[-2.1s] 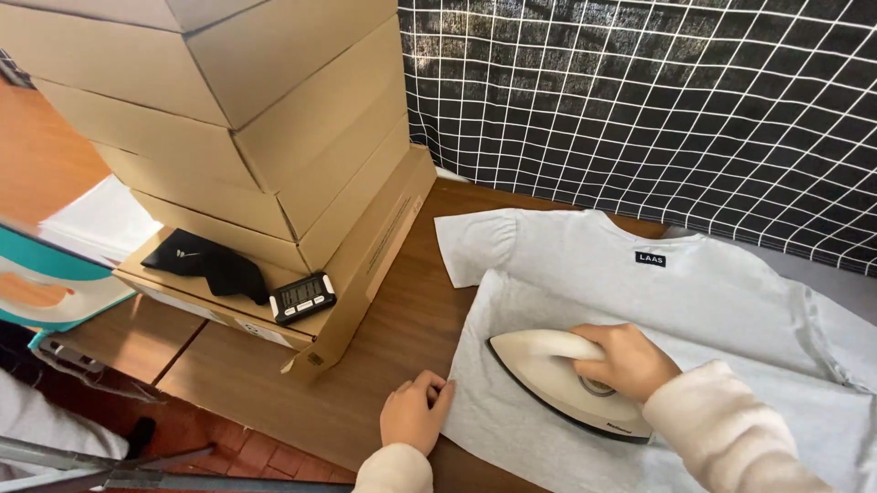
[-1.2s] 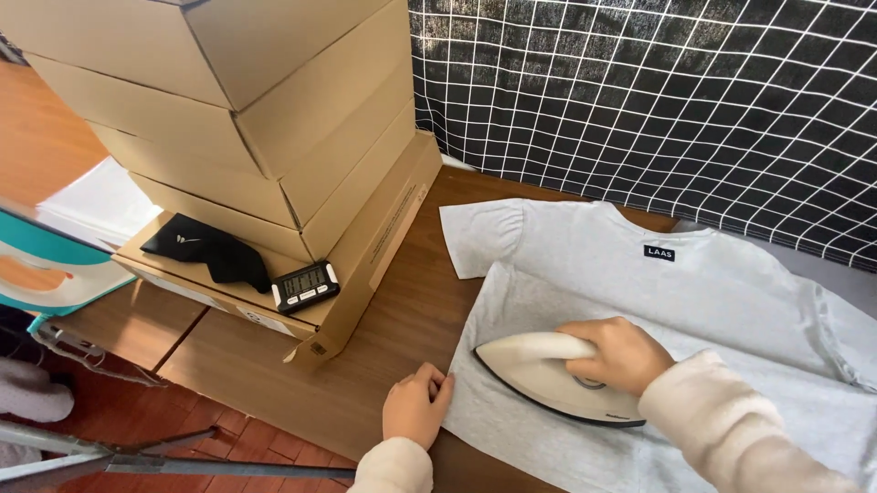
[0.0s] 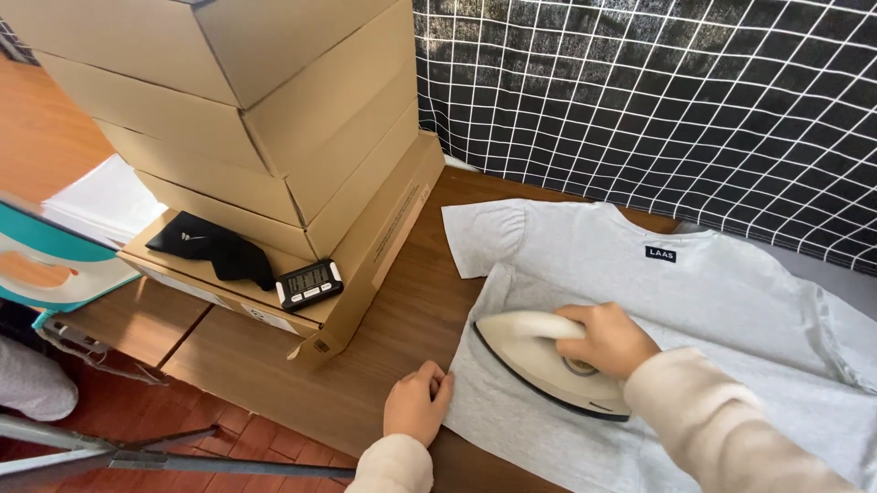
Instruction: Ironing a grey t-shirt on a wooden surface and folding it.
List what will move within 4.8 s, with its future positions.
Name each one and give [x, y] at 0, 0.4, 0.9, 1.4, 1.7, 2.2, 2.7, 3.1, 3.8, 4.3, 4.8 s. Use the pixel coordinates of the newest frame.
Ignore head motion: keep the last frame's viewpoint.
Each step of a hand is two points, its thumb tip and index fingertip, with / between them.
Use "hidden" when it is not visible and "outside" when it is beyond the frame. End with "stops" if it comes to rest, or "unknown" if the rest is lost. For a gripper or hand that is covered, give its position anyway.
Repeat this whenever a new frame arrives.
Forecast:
white electric iron: [548, 359] [549, 364] [550, 377] [547, 394] [543, 398] [538, 394] [542, 407] [546, 396] [553, 365] [545, 417] [549, 397]
right hand: [566, 346]/[547, 328] [568, 353]/[547, 339] [579, 369]/[549, 355] [582, 385]/[554, 380] [579, 389]/[550, 382] [573, 386]/[546, 380] [580, 400]/[560, 397] [573, 388]/[552, 372] [569, 355]/[560, 339] [589, 410]/[572, 410] [580, 392]/[550, 374]

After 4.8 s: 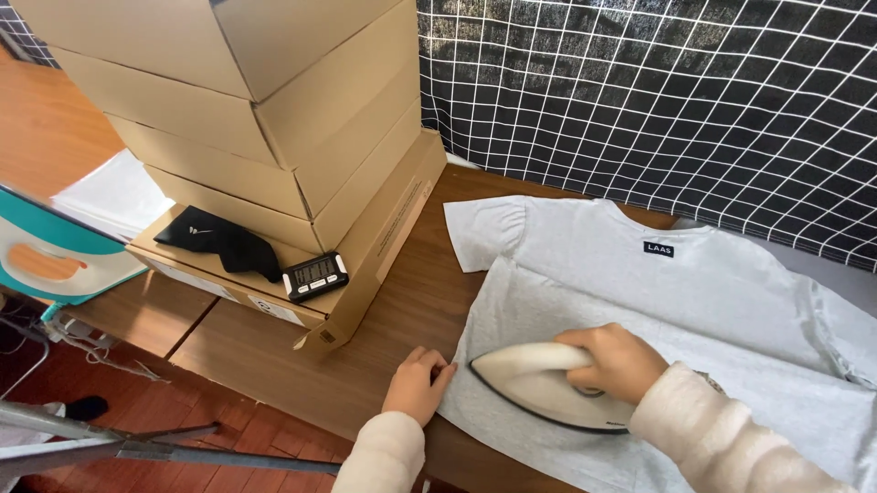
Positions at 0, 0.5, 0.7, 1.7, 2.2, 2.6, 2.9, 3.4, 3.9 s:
white electric iron: [551, 383] [542, 421] [563, 388] [649, 393] [650, 455] [693, 408] [713, 422] [737, 464] [779, 445]
left hand: [453, 366]/[445, 378] [459, 371]/[448, 357] [463, 374]/[450, 352] [536, 383]/[532, 345] [544, 389]/[540, 348] [547, 393]/[544, 349] [546, 393]/[545, 347] [556, 386]/[544, 339] [557, 392]/[547, 342]
right hand: [581, 378]/[551, 362] [585, 419]/[570, 413] [594, 387]/[562, 364] [692, 395]/[658, 373] [709, 470]/[658, 442] [744, 416]/[705, 384] [768, 434]/[728, 397] [795, 481]/[756, 430] [839, 458]/[796, 416]

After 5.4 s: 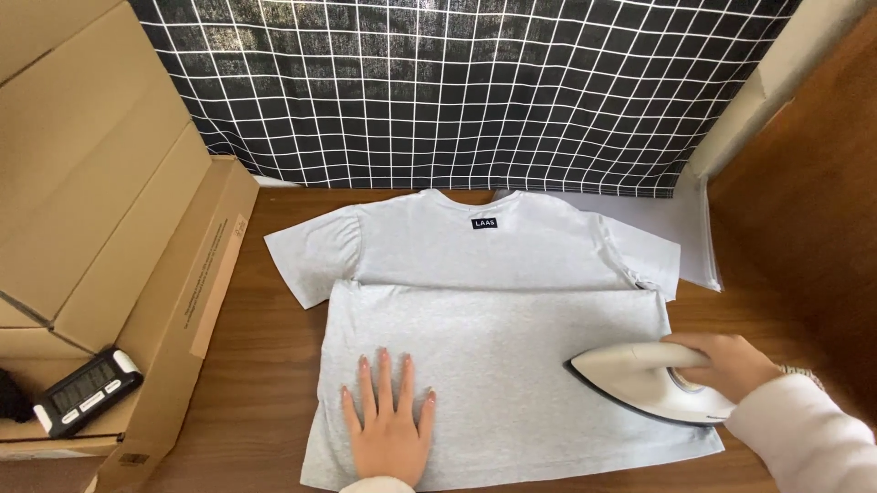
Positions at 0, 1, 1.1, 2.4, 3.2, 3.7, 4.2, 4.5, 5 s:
white electric iron: [648, 381] [645, 384] [643, 383] [641, 384] [632, 382] [628, 386] [628, 398] [617, 386] [604, 384]
right hand: [690, 374]/[661, 362] [683, 369]/[689, 371] [685, 374]/[685, 367] [684, 371]/[678, 353] [677, 377]/[672, 354] [656, 379]/[663, 365] [659, 387]/[665, 374] [654, 382]/[660, 370] [635, 378]/[651, 373]

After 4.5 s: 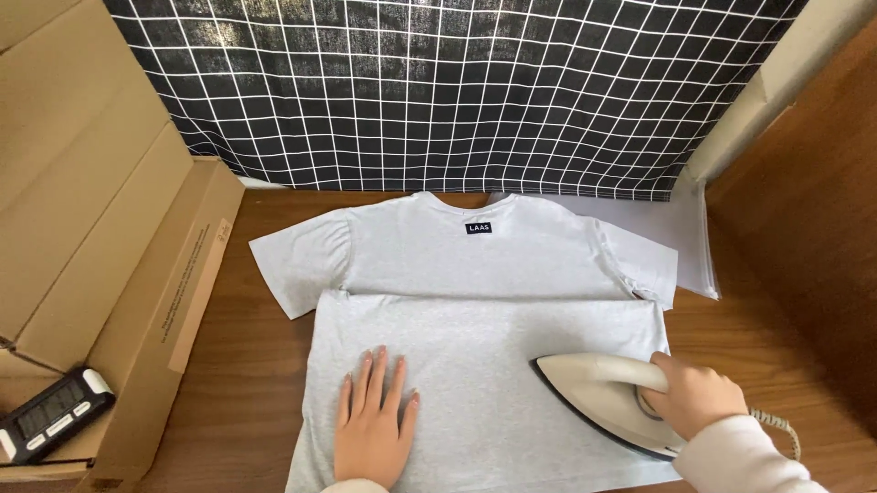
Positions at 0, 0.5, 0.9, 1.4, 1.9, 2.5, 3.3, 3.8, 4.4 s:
white electric iron: [614, 397] [600, 395] [588, 405] [581, 409] [565, 405] [549, 393] [515, 390] [506, 383] [490, 376]
left hand: [417, 400]/[402, 358] [416, 399]/[398, 357] [416, 398]/[396, 356] [415, 398]/[396, 356] [414, 398]/[396, 357] [385, 395]/[374, 356] [374, 399]/[361, 359] [372, 396]/[346, 361] [373, 395]/[355, 358]
right hand: [652, 394]/[657, 381] [632, 390]/[648, 385] [629, 401]/[637, 389] [617, 403]/[623, 386] [602, 400]/[610, 386] [581, 388]/[590, 377] [542, 377]/[551, 364] [533, 372]/[541, 357] [516, 370]/[524, 355]

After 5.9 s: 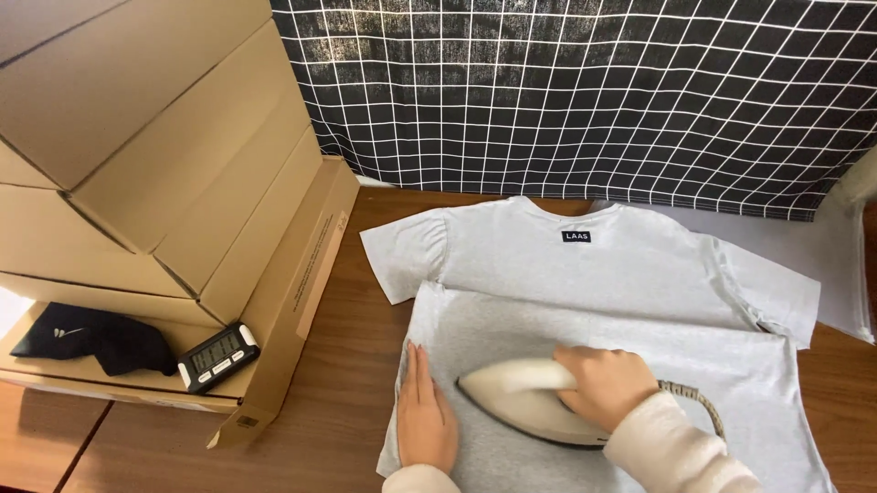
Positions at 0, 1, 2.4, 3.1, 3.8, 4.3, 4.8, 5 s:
white electric iron: [537, 398] [516, 396] [482, 373] [478, 368] [477, 356] [478, 362] [483, 375] [482, 376]
left hand: [432, 388]/[419, 349] [419, 380]/[400, 349] [406, 385]/[391, 352] [404, 386]/[392, 355] [455, 398]/[449, 387] [433, 418]/[414, 388] [403, 435]/[387, 399] [399, 434]/[386, 401]
right hand: [564, 385]/[569, 373] [534, 379]/[540, 364] [499, 360]/[510, 342] [496, 355]/[505, 338] [496, 342]/[506, 329] [496, 350]/[502, 337] [501, 358]/[503, 347] [504, 360]/[511, 352]

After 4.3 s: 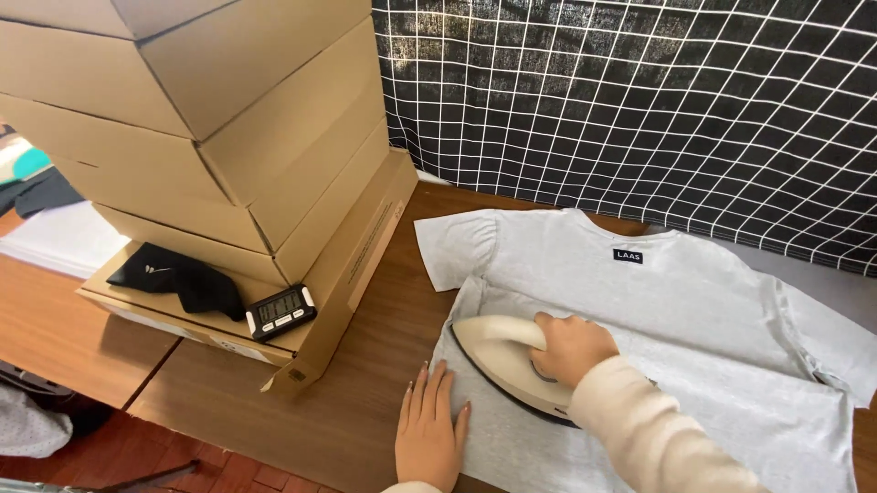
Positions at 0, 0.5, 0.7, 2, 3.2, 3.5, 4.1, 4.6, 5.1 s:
white electric iron: [518, 360] [521, 374] [520, 375] [515, 375] [515, 423] [517, 406] [524, 451] [516, 451] [522, 430]
left hand: [467, 406]/[453, 374] [437, 415]/[427, 379] [433, 414]/[425, 381] [409, 408]/[408, 423] [411, 409]/[406, 416] stops
right hand: [538, 351]/[544, 341] [542, 360]/[544, 351] [545, 362]/[552, 356] [543, 362]/[547, 356] [543, 408]/[550, 401] [543, 395]/[551, 390] [547, 442]/[559, 431] [540, 443]/[551, 429] [549, 424]/[558, 415]

